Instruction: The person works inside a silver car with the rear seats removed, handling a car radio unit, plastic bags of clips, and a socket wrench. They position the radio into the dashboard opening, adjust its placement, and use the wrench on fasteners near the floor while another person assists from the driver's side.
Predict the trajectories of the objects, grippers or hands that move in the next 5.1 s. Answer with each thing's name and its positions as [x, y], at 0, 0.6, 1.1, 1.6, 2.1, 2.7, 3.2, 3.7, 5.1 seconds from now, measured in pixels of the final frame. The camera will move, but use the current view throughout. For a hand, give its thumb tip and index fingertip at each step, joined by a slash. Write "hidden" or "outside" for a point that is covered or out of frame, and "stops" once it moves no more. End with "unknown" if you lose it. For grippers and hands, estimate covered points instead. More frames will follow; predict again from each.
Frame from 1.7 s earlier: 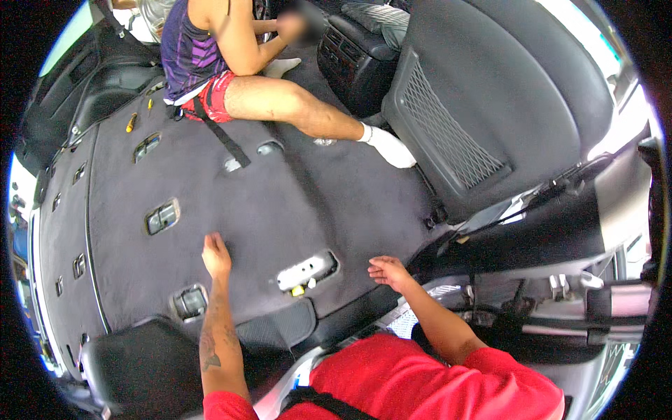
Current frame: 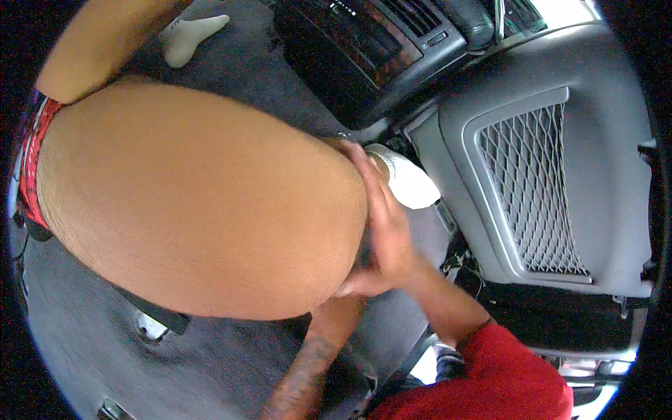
left hand: [355, 278]/[351, 266] [367, 294]/[369, 284] [365, 304]/[365, 299] [348, 294]/[345, 289] [349, 297]/[350, 288] [356, 306]/[359, 300] [368, 310]/[371, 301] [343, 284]/[340, 273] [363, 304]/[363, 295]
right hand: [540, 207]/[522, 154] [433, 153]/[405, 150] [383, 170]/[401, 121] [334, 222]/[332, 207] [380, 145]/[384, 135] [433, 94]/[414, 79] [411, 106]/[403, 100] [344, 209]/[351, 189] [347, 210]/[352, 190]

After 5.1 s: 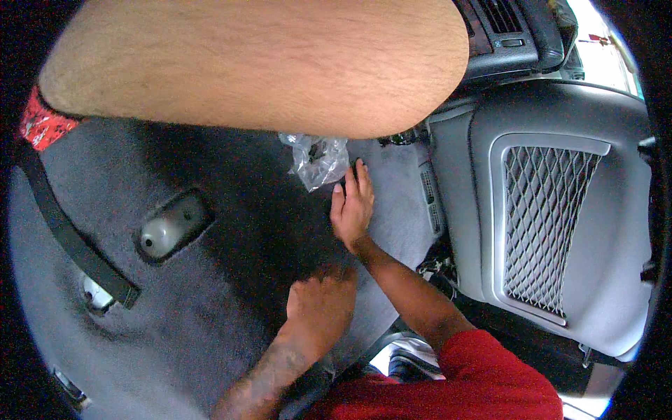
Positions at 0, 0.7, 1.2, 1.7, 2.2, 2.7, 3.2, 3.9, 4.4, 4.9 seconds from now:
left hand: [339, 297]/[341, 287] [343, 317]/[347, 303] [340, 319]/[343, 305] [346, 231]/[344, 209] [347, 234]/[337, 204] [355, 256]/[344, 239] [357, 269]/[348, 255] [339, 284]/[337, 272] [343, 284]/[342, 276] [359, 277]/[345, 269]
right hand: [339, 187]/[350, 166] [336, 196]/[345, 176] [337, 192]/[348, 170] [361, 220]/[358, 199] [355, 220]/[352, 202] [394, 97]/[411, 92] [414, 155]/[416, 146] [433, 148]/[434, 149] [428, 159]/[431, 148] [415, 166]/[413, 156]

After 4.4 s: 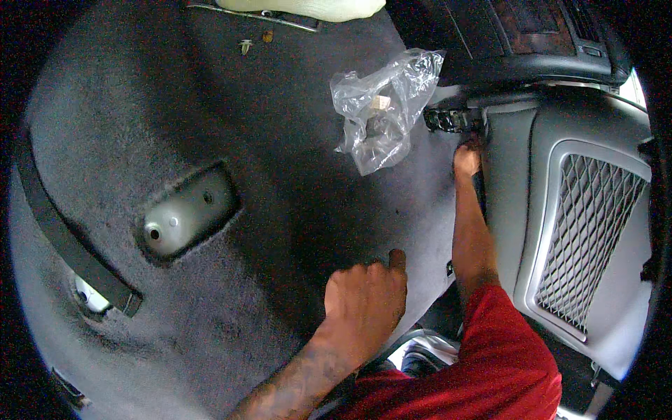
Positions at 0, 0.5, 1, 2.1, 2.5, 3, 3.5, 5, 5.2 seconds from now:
left hand: [386, 283]/[385, 273] [405, 276]/[388, 265] [397, 270]/[381, 259] [392, 272]/[383, 261] [389, 272]/[383, 260] [393, 268]/[378, 257] [362, 238]/[354, 222] outside/[384, 408] outside
right hand: [466, 150]/[470, 139] [456, 156]/[455, 145] [435, 116]/[442, 120] [435, 118]/[438, 115] [429, 116]/[434, 116] [437, 118]/[439, 110] [369, 290]/[370, 279] outside outside

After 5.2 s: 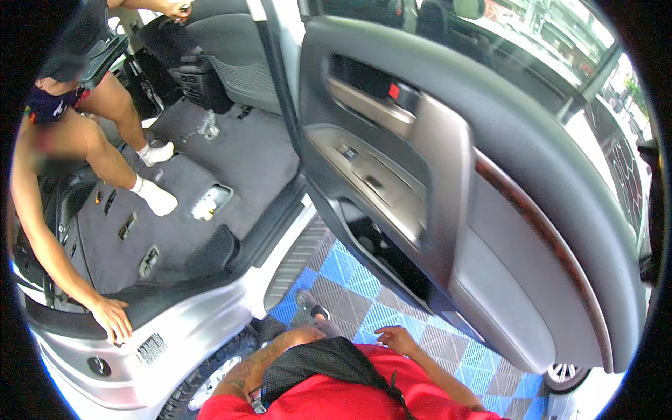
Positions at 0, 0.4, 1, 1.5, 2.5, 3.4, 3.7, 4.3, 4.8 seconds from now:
left hand: [321, 329]/[321, 329] [326, 338]/[329, 337] [273, 339]/[279, 335] [245, 346]/[251, 345] [238, 346]/[245, 346] [328, 419]/[330, 417] outside outside outside
right hand: [382, 340]/[375, 334] [426, 368]/[427, 362] [369, 314]/[366, 307] [305, 272]/[302, 265] [325, 289]/[320, 287] [401, 338]/[395, 334] [413, 353]/[407, 349] [386, 395]/[381, 393] outside

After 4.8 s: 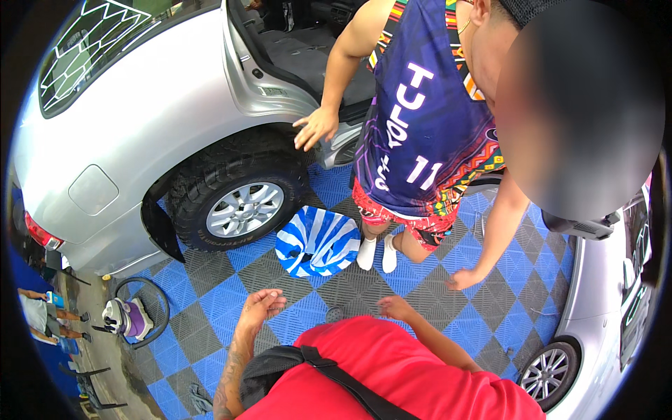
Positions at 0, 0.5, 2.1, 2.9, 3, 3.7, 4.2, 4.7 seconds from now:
left hand: [275, 292]/[281, 293] [288, 285]/[290, 287] [289, 238]/[293, 241] [274, 294]/[274, 294] [267, 288]/[267, 289] [225, 337]/[228, 339] [245, 332]/[246, 332] [270, 375]/[274, 371]
right hand: [383, 313]/[376, 306] [377, 327]/[372, 321] [349, 358]/[356, 351] [382, 377]/[388, 371] [368, 380]/[373, 374] [365, 385]/[368, 377] [367, 403]/[368, 397] [393, 411]/[395, 403]

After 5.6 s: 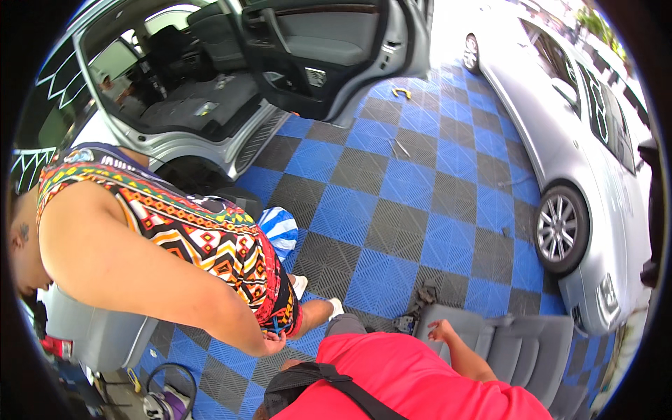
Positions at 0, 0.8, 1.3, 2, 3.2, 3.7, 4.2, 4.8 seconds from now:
left hand: [296, 355]/[301, 354] [302, 311]/[306, 311] [302, 245]/[306, 247] [257, 207]/[261, 211] [203, 129]/[203, 130] [194, 120]/[197, 117] [203, 117]/[207, 119] [215, 146]/[218, 151]
right hand: [429, 335]/[427, 327] [439, 275]/[433, 269] [415, 217]/[407, 214] [332, 176]/[327, 175] [196, 117]/[195, 119] [194, 111]/[191, 111] [197, 90]/[197, 94] [222, 30]/[216, 35]

